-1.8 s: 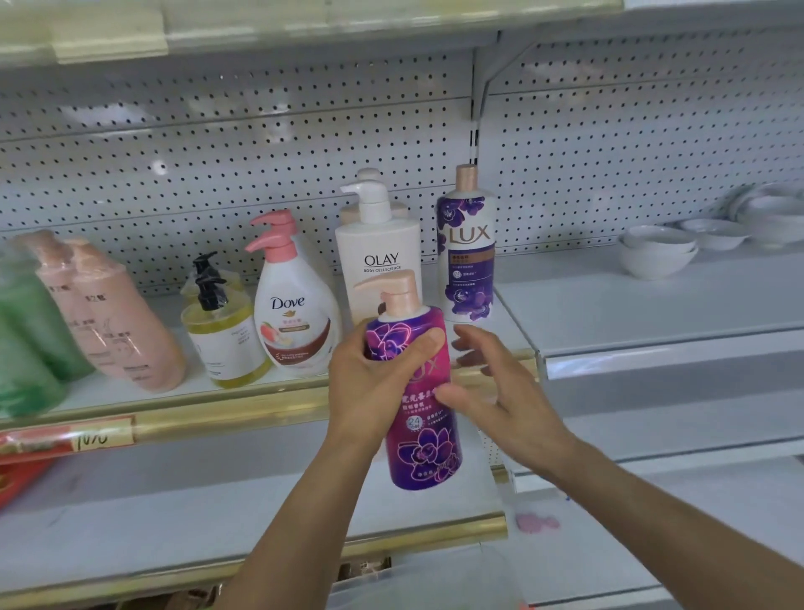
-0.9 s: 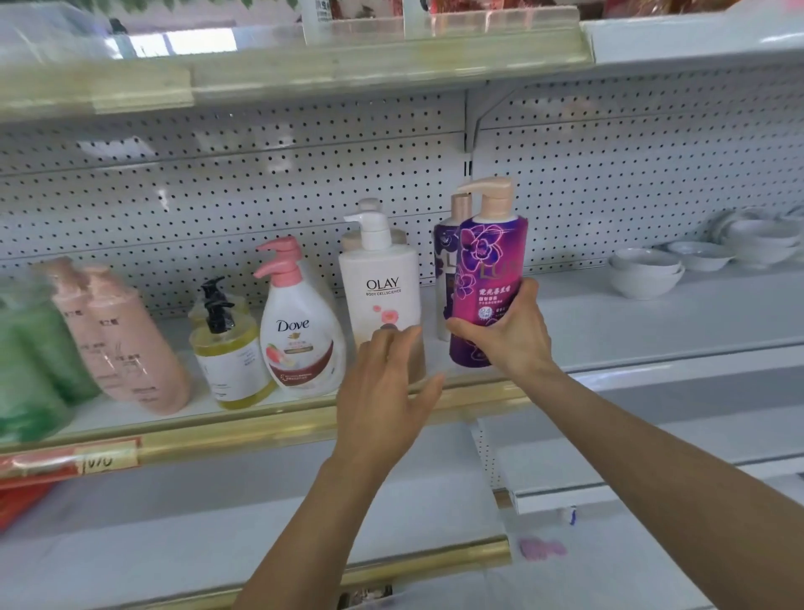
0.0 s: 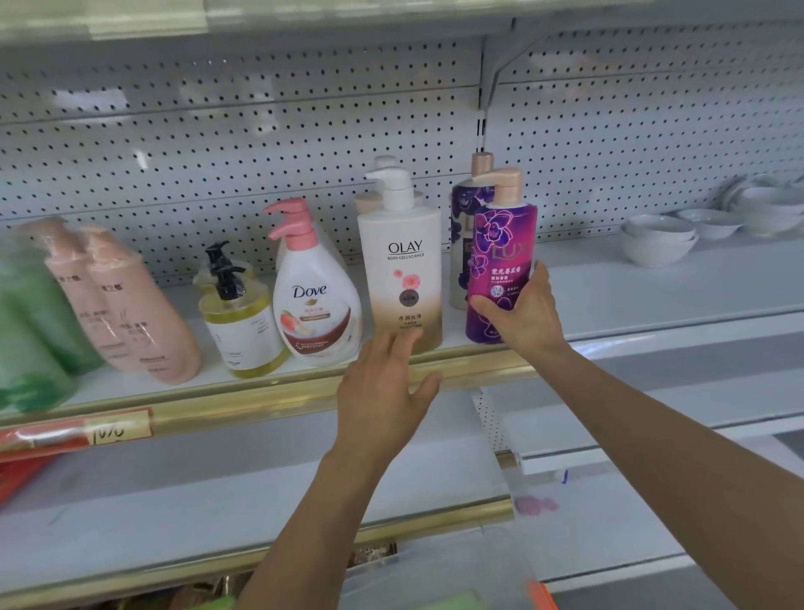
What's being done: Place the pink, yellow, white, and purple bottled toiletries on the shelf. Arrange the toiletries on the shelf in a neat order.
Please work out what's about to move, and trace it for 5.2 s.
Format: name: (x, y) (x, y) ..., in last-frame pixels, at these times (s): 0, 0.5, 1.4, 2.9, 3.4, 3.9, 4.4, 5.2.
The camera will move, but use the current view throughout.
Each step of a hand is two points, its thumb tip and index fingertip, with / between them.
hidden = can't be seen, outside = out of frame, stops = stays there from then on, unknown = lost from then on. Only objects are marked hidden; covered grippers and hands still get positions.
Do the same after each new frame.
left hand: (436, 366)/(417, 321) (317, 399)/(301, 352) outside outside outside outside outside outside
right hand: (470, 301)/(520, 268) (377, 389)/(396, 344) outside outside outside outside outside outside

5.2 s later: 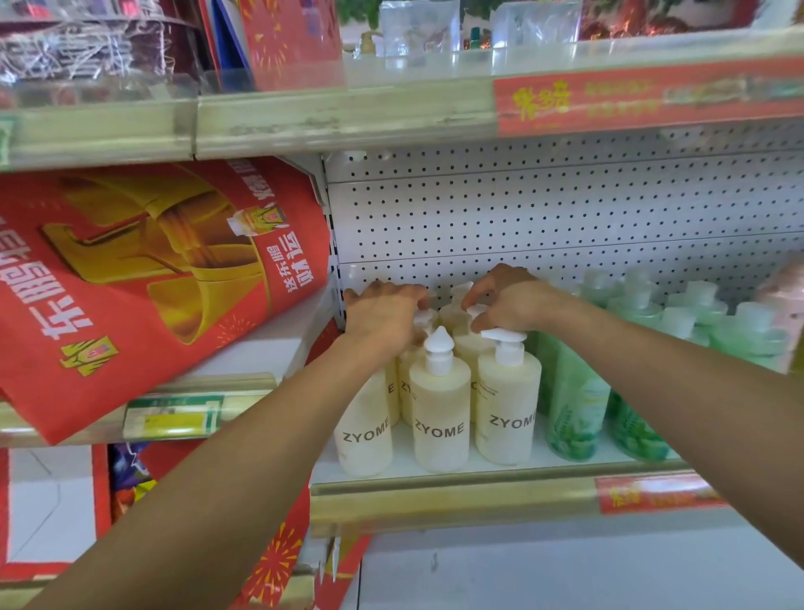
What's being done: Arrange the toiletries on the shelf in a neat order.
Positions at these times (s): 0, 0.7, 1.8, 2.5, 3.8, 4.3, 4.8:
cream ZYOME pump bottle: (364, 425) (364, 425) (372, 409) (373, 406) (374, 405) (366, 397) (366, 397)
cream ZYOME pump bottle: (507, 404) (507, 404) (507, 404) (491, 399) (492, 399) (490, 406) (490, 406)
cream ZYOME pump bottle: (413, 365) (413, 347) stops
left hand: (419, 327)/(423, 300) (397, 324)/(377, 281) (402, 462)/(361, 406) (408, 447)/(355, 387) (396, 460)/(355, 393) (435, 487)/(384, 410) (632, 428)/(565, 351)
right hand: (472, 325)/(462, 302) (458, 306)/(463, 273) (449, 444)/(463, 430) (475, 438)/(508, 393) (474, 446)/(506, 398) (525, 468)/(553, 410) (708, 361)/(702, 339)

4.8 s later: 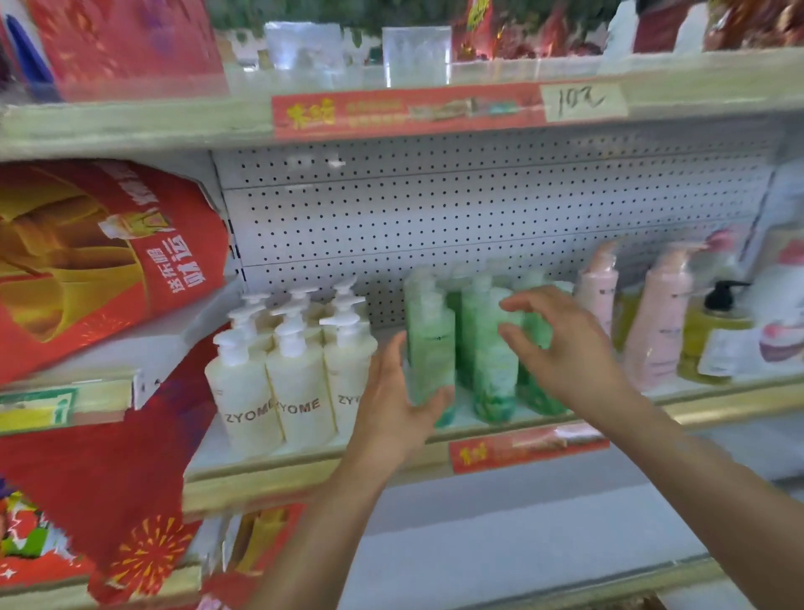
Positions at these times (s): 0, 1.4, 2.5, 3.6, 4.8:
green bottle with clear cap: hidden (442, 313) (437, 306) (443, 311) (447, 292)
green bottle with clear cap: hidden (539, 292) (539, 292) (532, 299) (569, 288)
left hand: (453, 386)/(407, 327) (447, 287)/(432, 279) (439, 251)/(434, 246) (446, 277)/(441, 271) (460, 400)/(422, 359)
right hand: (502, 324)/(502, 307) (462, 283)/(462, 275) (490, 241)/(480, 236) (512, 282)/(502, 266) (492, 389)/(513, 361)

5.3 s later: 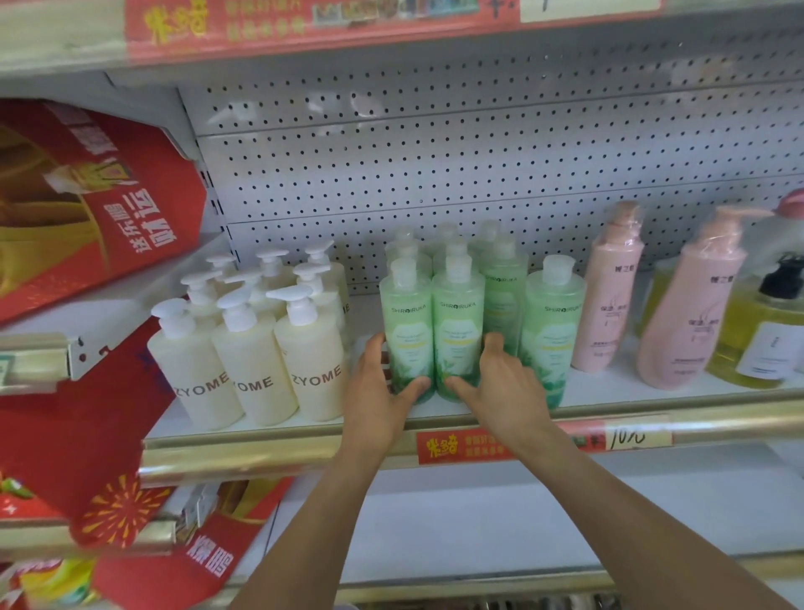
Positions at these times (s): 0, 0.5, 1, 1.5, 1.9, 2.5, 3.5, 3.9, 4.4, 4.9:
green bottle with clear cap: (457, 328) (457, 330) (458, 329) (461, 330) (460, 329) (492, 330) stops
green bottle with clear cap: (550, 332) (547, 336) (510, 328) stops
pale pink pump bottle: (607, 292) (607, 292) (607, 292) (607, 292) (607, 292) (607, 292) (593, 301) (580, 293) (555, 288) (558, 285)
pale pink pump bottle: (690, 306) (690, 306) (690, 306) (690, 306) (690, 306) (690, 306) (714, 309) (712, 305) (689, 304) (674, 303)
left hand: (430, 382)/(393, 335) (460, 383)/(388, 319) (435, 377)/(390, 319) (462, 366)/(392, 300) (457, 366)/(420, 316) (470, 349)/(373, 288) (650, 267)/(610, 220) (623, 255)/(589, 231) (595, 249)/(565, 231) (593, 239)/(574, 215)
right hand: (448, 371)/(484, 348) (537, 393)/(574, 339) (497, 385)/(518, 352) (562, 285)/(532, 292) (543, 285)/(484, 299) (544, 300)/(543, 283) (685, 295)/(706, 262) (682, 294)/(698, 270) (663, 293)/(674, 268) (649, 296)/(655, 268)

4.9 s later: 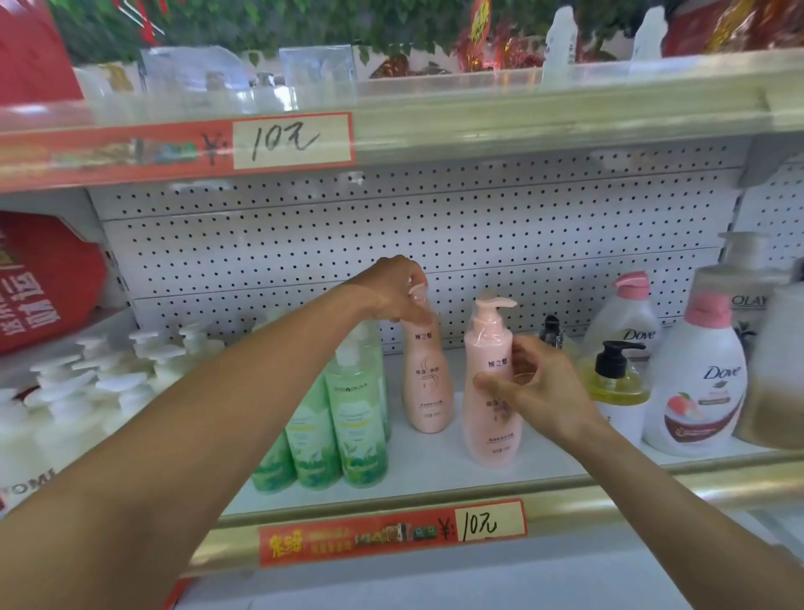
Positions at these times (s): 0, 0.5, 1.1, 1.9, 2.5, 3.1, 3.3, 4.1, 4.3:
pale pink pump bottle: (426, 362) (414, 364) (415, 364) (400, 361) (429, 330) stops
pale pink pump bottle: (491, 387) (464, 389) (458, 389) (418, 396) (419, 396) (418, 395) (416, 396) (424, 385) (424, 385)
left hand: (435, 321)/(424, 298) (424, 330)/(421, 299) (424, 327)/(427, 282) (412, 311)/(415, 276) (420, 340)/(425, 299) (437, 311)/(426, 305) (435, 309)/(427, 307) (567, 399)/(556, 357) (569, 373)/(542, 336)
right hand: (477, 379)/(489, 350) (451, 381)/(465, 354) (445, 402)/(462, 366) (405, 406)/(428, 370) (419, 442)/(436, 407) (419, 442)/(437, 405) (415, 441)/(436, 404) (599, 386)/(610, 357) (614, 399)/(641, 349)

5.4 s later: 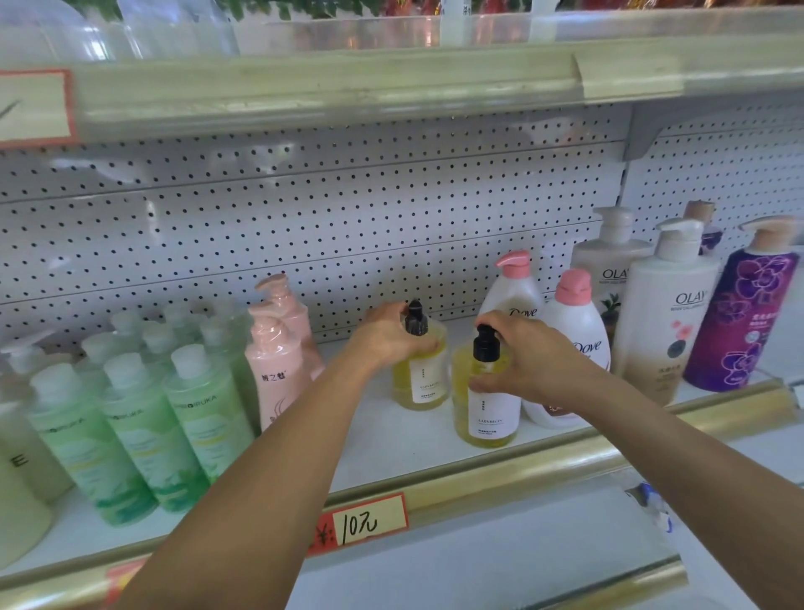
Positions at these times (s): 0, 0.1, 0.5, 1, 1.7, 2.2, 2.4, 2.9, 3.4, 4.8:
yellow bottle with black pump: (420, 365) (420, 364) (405, 370) (381, 374) (374, 375) (369, 350) stops
yellow bottle with black pump: (486, 395) (487, 395) (469, 398) (464, 400) (432, 411) (429, 411) (423, 413) (383, 427) (405, 416) (405, 416)
white Dove bottle with pink pump: (511, 304) (511, 304) (511, 304) (511, 304) (511, 304) (511, 304) (511, 304) (511, 304) (511, 304) (508, 324)
left hand: (444, 345)/(418, 328) (446, 350)/(419, 334) (427, 357)/(401, 334) (389, 364)/(377, 307) (376, 366)/(371, 310) (392, 399)/(400, 345) (415, 464)/(395, 401) (386, 456)/(352, 377) (457, 452)/(435, 392) (542, 318)/(522, 297)
right hand: (465, 381)/(473, 326) (467, 382)/(474, 327) (450, 388)/(451, 327) (445, 390)/(445, 329) (414, 400)/(413, 336) (431, 426)/(445, 339) (423, 434)/(435, 362) (379, 441)/(399, 371) (464, 405)/(471, 365) (549, 355)/(554, 305)

